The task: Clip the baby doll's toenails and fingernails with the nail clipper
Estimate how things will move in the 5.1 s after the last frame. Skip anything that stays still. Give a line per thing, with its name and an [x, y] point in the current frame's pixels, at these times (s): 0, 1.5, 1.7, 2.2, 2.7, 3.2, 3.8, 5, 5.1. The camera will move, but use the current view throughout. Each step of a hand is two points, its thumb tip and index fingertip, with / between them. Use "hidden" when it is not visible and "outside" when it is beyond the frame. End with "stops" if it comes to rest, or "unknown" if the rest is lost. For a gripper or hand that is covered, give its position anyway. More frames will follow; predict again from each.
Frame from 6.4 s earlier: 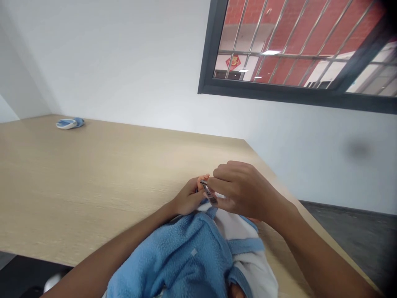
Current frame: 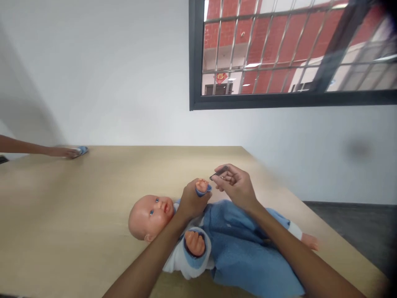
metal nail clipper: [219, 173] [213, 172] [212, 171] [209, 170] stops
left hand: [213, 186]/[209, 184] [212, 183]/[210, 183] [212, 183]/[210, 181] [210, 181]/[207, 180] [210, 181]/[207, 180] [212, 183]/[210, 182] [209, 179]/[207, 180] [204, 176]/[202, 176] [204, 176]/[203, 177]
right hand: [215, 170]/[214, 170] [207, 168]/[205, 170] [206, 168]/[204, 170] [202, 168]/[201, 170] [199, 169]/[199, 171] [199, 172]/[199, 172] [201, 170]/[201, 172] stops

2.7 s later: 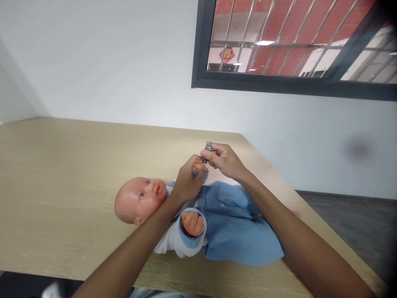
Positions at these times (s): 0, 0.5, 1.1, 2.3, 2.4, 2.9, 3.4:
left hand: [210, 165]/[207, 163] [213, 166]/[210, 165] [210, 162]/[207, 163] [205, 159]/[202, 159] [205, 158]/[203, 160] [206, 159]/[203, 160] [210, 163]/[207, 163]

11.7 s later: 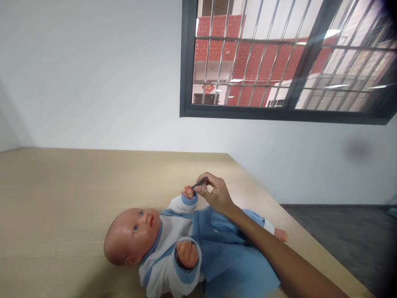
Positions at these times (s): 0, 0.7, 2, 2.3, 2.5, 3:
baby doll in blue and white outfit: [197, 242] [197, 242] [197, 243] [197, 228] [198, 204] [187, 180]
metal nail clipper: [200, 183] [202, 185] [201, 190] [198, 183] [196, 168] [185, 156]
right hand: [194, 184]/[194, 181] [195, 185]/[196, 182] [196, 194]/[196, 189] [196, 187]/[196, 182] [195, 171]/[195, 169] [184, 157]/[184, 157]

